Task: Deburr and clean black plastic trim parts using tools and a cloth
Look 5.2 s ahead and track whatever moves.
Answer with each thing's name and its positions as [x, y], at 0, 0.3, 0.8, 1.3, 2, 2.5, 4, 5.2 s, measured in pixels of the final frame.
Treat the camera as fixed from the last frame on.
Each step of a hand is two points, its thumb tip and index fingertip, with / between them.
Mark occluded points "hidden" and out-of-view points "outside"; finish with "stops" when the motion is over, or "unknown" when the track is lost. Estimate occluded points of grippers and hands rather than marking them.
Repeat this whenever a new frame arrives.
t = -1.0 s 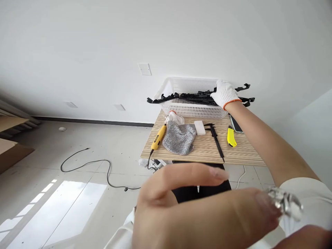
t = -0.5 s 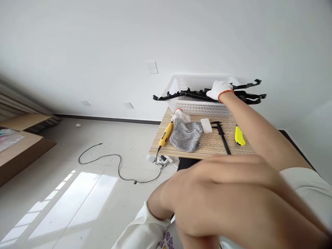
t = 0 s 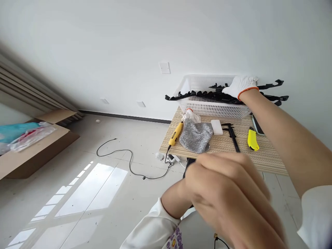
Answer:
long black plastic trim part: [200, 95] [200, 95] [154, 80] [182, 127] [213, 129] [203, 129] stops
black caliper: [233, 138] [233, 138] [233, 138] [233, 138] [233, 138] [237, 141] [226, 88] [223, 108]
left hand: [218, 217]/[239, 207] [183, 80]/[178, 85] [146, 79]/[141, 93] [123, 79]/[118, 91] [221, 147]/[221, 144] [210, 143]/[208, 144] [210, 145]/[208, 146] [211, 145]/[208, 147]
right hand: [219, 92]/[235, 86] [225, 91]/[238, 87] [227, 82]/[237, 77] [262, 139]/[228, 140] [211, 183]/[210, 181] [232, 138]/[236, 134] [225, 91]/[231, 83] [224, 111]/[221, 97]

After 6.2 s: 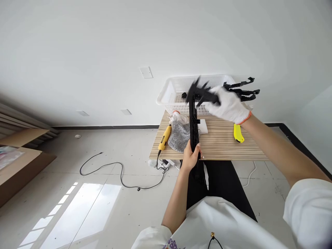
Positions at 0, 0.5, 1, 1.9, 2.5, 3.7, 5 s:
long black plastic trim part: [193, 129] [195, 123] [195, 118] [199, 118] [199, 119] [193, 120] [196, 122]
black caliper: [209, 96] [208, 99] [208, 102] [213, 104] [213, 105] [211, 116] [211, 116]
left hand: [199, 144]/[198, 145] [199, 144]/[198, 144] [197, 144]/[197, 148] [198, 144]/[198, 148] [199, 145]/[198, 149] [197, 143]/[196, 147] [205, 151]/[199, 146]

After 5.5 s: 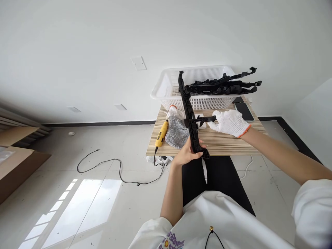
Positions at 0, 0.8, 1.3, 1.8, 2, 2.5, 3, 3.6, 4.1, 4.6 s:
long black plastic trim part: [189, 115] [188, 111] [188, 110] [189, 109] [189, 109] [191, 109] [192, 109] [192, 110] [194, 108] [195, 108]
black caliper: [209, 119] [208, 124] [209, 124] [209, 124] [209, 124] [209, 123] [208, 124] [208, 125] [209, 125] [208, 128]
left hand: [204, 154]/[199, 138] [201, 144]/[201, 139] [200, 143]/[202, 140] [199, 143]/[200, 135] [199, 142]/[199, 134] [198, 141]/[199, 133] [195, 141]/[199, 134] [196, 141]/[199, 134] [194, 139]/[200, 135] [202, 148]/[200, 139]
right hand: [211, 120]/[218, 117] [212, 124]/[215, 121] [210, 124]/[217, 123] [209, 125]/[217, 124] [209, 125]/[217, 123] [208, 125]/[218, 121] [209, 125]/[217, 123] [211, 126]/[218, 125] [207, 129]/[218, 124] [210, 130]/[216, 128]

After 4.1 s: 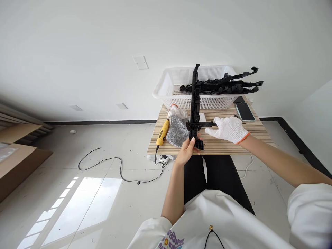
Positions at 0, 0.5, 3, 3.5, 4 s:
left hand: [195, 138]/[201, 134] [203, 146]/[201, 138] unknown

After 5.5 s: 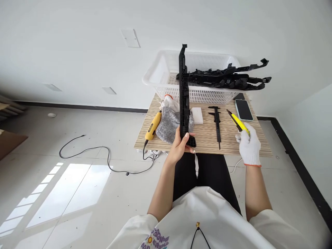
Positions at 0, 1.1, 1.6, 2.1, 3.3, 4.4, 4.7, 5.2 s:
long black plastic trim part: [184, 97] [184, 98] [184, 104] [187, 105] [187, 109] [189, 116] [188, 117] [188, 120]
yellow utility knife: [239, 123] [215, 147] [218, 133] [213, 132] [213, 132] [208, 130] [210, 130] [209, 136]
left hand: [189, 133]/[186, 127] [186, 131]/[191, 128] [187, 131]/[194, 130] [190, 131]/[194, 132] [189, 129]/[191, 132] [189, 130]/[190, 132] [188, 134]/[190, 130] [188, 126]/[191, 126]
right hand: [243, 131]/[242, 124] [227, 147]/[219, 141] [230, 138]/[222, 131] [217, 135]/[211, 131] [212, 140]/[210, 131] [209, 137]/[207, 128] [209, 138]/[207, 128] [210, 142]/[206, 133]

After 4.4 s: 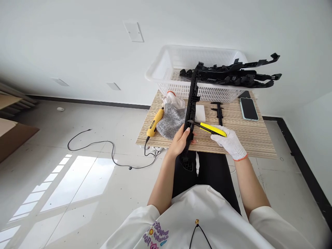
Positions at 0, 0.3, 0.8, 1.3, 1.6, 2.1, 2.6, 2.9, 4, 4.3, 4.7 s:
long black plastic trim part: [191, 114] [191, 114] [190, 118] [188, 114] [189, 118] [188, 118] [188, 125] [185, 127] [185, 137] [185, 137] [189, 139]
yellow utility knife: [211, 129] [212, 129] [211, 135] [209, 138] [210, 135] [210, 134] [210, 137] [211, 133] [209, 136] [214, 132] [218, 123]
left hand: [190, 128]/[192, 130] [189, 132]/[192, 128] [190, 124]/[193, 124] [191, 114]/[191, 122] [195, 120]/[194, 114] [190, 111]/[190, 119] [191, 117]/[192, 115] [186, 117]/[190, 120] [184, 122]/[188, 127] [187, 116]/[189, 123] [194, 108]/[193, 117]
right hand: [212, 136]/[210, 126] [211, 137]/[209, 127] [212, 141]/[209, 131] [210, 144]/[207, 134] [210, 142]/[208, 133] [210, 142]/[208, 133] [211, 141]/[209, 132] [211, 141]/[209, 132] [210, 143]/[207, 133] [214, 140]/[211, 131] [217, 129]/[216, 120]

